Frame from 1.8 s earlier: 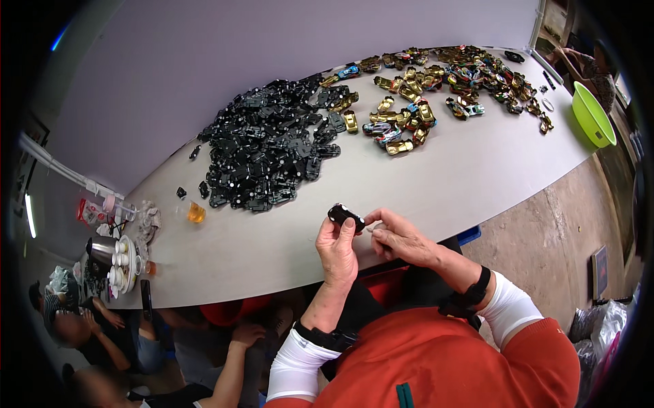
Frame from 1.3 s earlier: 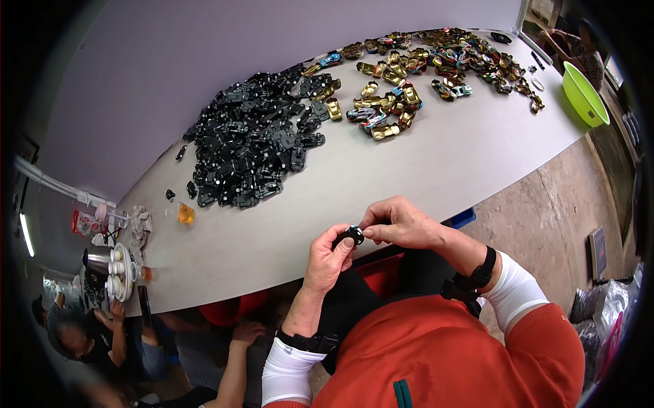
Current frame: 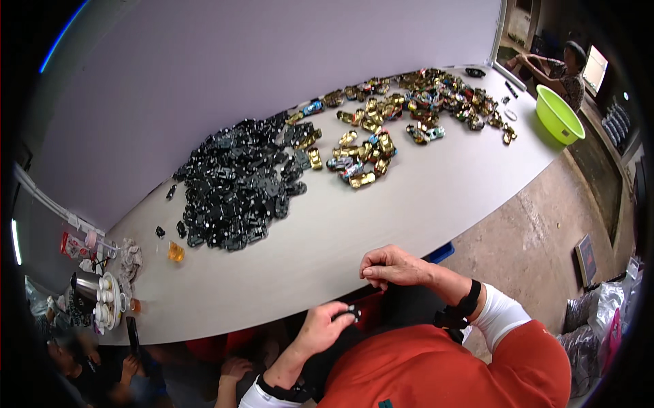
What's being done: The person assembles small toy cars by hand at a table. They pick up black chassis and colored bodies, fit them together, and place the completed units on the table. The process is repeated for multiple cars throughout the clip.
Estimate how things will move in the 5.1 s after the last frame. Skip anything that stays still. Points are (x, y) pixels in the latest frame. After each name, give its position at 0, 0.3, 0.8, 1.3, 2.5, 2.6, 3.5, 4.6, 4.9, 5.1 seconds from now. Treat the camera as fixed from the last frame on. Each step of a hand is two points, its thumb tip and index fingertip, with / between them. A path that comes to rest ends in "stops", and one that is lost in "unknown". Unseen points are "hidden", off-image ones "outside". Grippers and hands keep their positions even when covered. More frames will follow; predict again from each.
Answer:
black toy car chassis: hidden hidden hidden (298, 248) (311, 260) (312, 260) (318, 258) (311, 259) (318, 256) (317, 254)
white, green and gold car body: (362, 180) (362, 180) (356, 217) hidden (334, 245) (331, 250) (323, 256) (313, 257) (319, 255) (320, 249)
left hand: (350, 314)/(353, 311) (359, 297)/(349, 282) (250, 240)/(251, 237) (289, 260)/(288, 256) (303, 264)/(302, 250) (306, 263)/(303, 249) (321, 267)/(313, 248) (302, 249)/(302, 251) (309, 249)/(310, 251) (312, 247)/(310, 248)
right hand: (366, 273)/(365, 279) (375, 193)/(375, 186) (359, 211)/(360, 210) (335, 222)/(336, 224) (341, 250)/(332, 244) (337, 256)/(330, 246) (334, 266)/(328, 248) (340, 256)/(335, 250) (333, 263)/(335, 258) (335, 257)/(337, 254)

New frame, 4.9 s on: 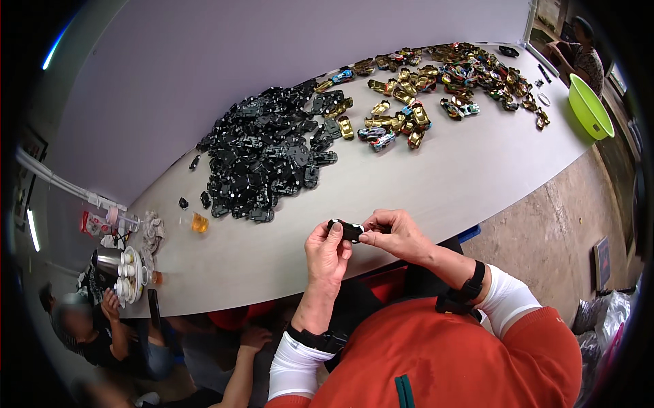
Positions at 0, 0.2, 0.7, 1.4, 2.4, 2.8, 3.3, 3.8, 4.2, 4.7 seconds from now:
black toy car chassis: (345, 231) (345, 228) (352, 242) (332, 235) (338, 229) (345, 241) (348, 248) (381, 311) hidden hidden
white, green and gold car body: (348, 230) (349, 224) (355, 239) (334, 235) (340, 229) (347, 237) (351, 243) (386, 308) hidden hidden
small black-handled tool: hidden (378, 227) hidden hidden hidden hidden hidden (415, 217) (428, 197) (427, 192)
left hand: (337, 222)/(338, 225) (341, 221)/(338, 222) (359, 240)/(359, 231) (330, 228)/(331, 228) (337, 222)/(335, 223) (350, 238)/(352, 234) (354, 244)/(357, 241) (385, 303)/(390, 301) (357, 287)/(356, 280) (357, 296)/(358, 289)
right hand: (361, 239)/(363, 233) (363, 232)/(366, 229) (366, 231)/(364, 226) (368, 236)/(357, 232) (367, 231)/(362, 235) (365, 228)/(358, 230) (360, 235)/(360, 240) (408, 202)/(405, 208) (426, 187)/(418, 180) (426, 184)/(416, 173)

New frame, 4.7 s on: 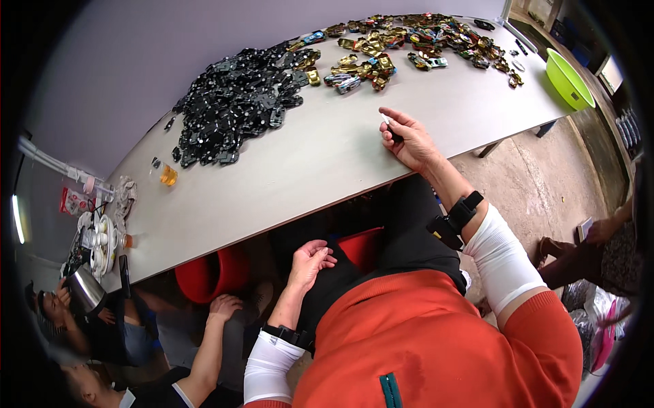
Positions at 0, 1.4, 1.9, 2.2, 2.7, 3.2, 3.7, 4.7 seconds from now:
small black-handled tool: (392, 130) hidden hidden hidden hidden hidden hidden (452, 76)
heap of gold and colored car bodies: (445, 35) (445, 35) (445, 35) (445, 35) (451, 38) (410, 37) (373, 48) (371, 52)
left hand: (326, 248)/(327, 242) (348, 256)/(353, 246) (263, 210)/(246, 199) (264, 215)/(247, 202) (257, 213)/(243, 203) (258, 211)/(245, 201) (263, 209)/(250, 198) (258, 236)/(252, 202)
right hand: (390, 120)/(380, 112) (363, 137)/(360, 132) (386, 137)/(388, 131) (470, 80)/(472, 78) (488, 60)/(496, 55) (435, 50)/(433, 44) (391, 62)/(391, 57) (462, 58)/(454, 67)

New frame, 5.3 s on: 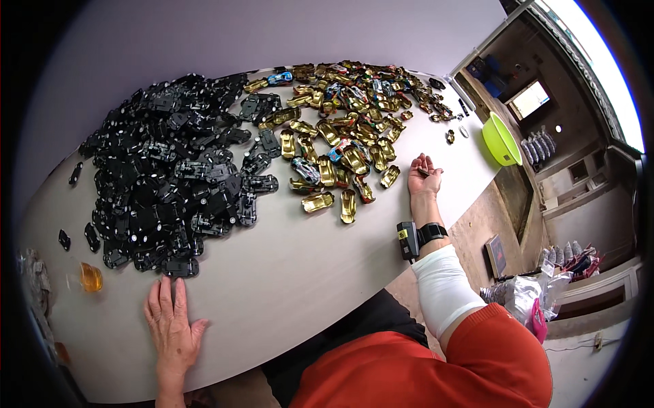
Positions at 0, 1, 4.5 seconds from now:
left hand: (202, 324)/(177, 282) (183, 308)/(163, 284) (145, 306)/(133, 297)

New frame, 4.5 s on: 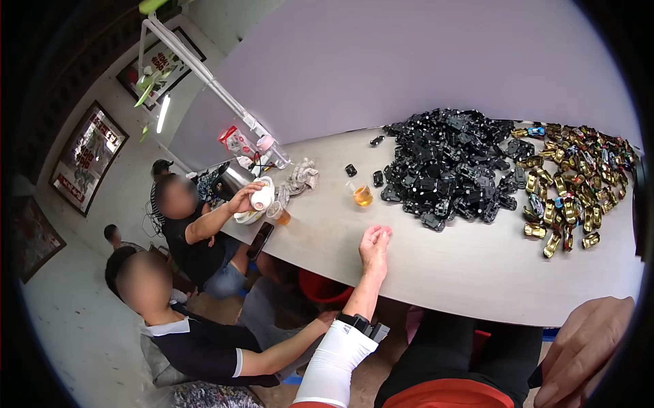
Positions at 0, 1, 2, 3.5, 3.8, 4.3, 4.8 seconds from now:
white, purple and gold car body: (552, 245) (552, 245) (552, 245) (547, 246) (539, 248) (527, 262) (529, 264)
left hand: (387, 233)/(382, 226) (425, 274)/(423, 259) (427, 275)/(423, 261) (488, 269)/(495, 255) (479, 273)/(488, 259) (481, 278)/(489, 265) (480, 277)/(489, 265)

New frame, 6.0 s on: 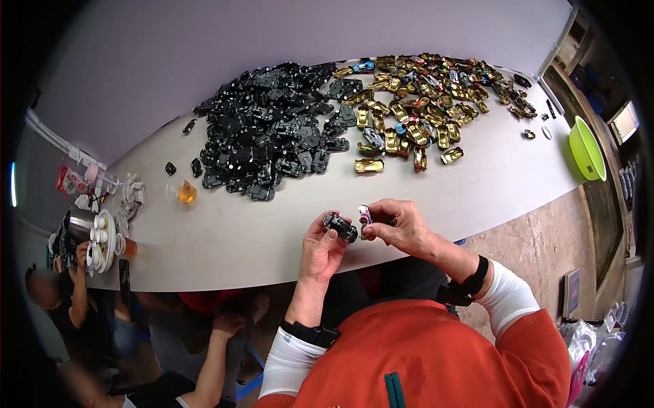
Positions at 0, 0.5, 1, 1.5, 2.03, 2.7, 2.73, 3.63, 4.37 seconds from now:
black toy car chassis: (340, 227) (343, 227) (346, 229) (354, 241) (355, 240) (341, 229) (340, 228) (335, 221) (333, 224)
white, purple and gold car body: (365, 221) (359, 223) (350, 225) (354, 237) (354, 237) (351, 228) (351, 227) (341, 220) (342, 224)
left hand: (334, 231)/(335, 211) (340, 233)/(336, 212) (350, 239)/(343, 217) (357, 251)/(352, 229) (362, 251)/(354, 232) (329, 215)/(325, 221) (330, 215)/(325, 221) (319, 207)/(328, 219) (324, 212)/(320, 222)
right hand: (366, 229)/(363, 215) (362, 235)/(359, 219) (360, 238)/(349, 213) (367, 251)/(352, 219) (366, 251)/(352, 220) (361, 231)/(348, 226) (361, 232)/(349, 227) (349, 230)/(337, 221) (352, 225)/(342, 224)

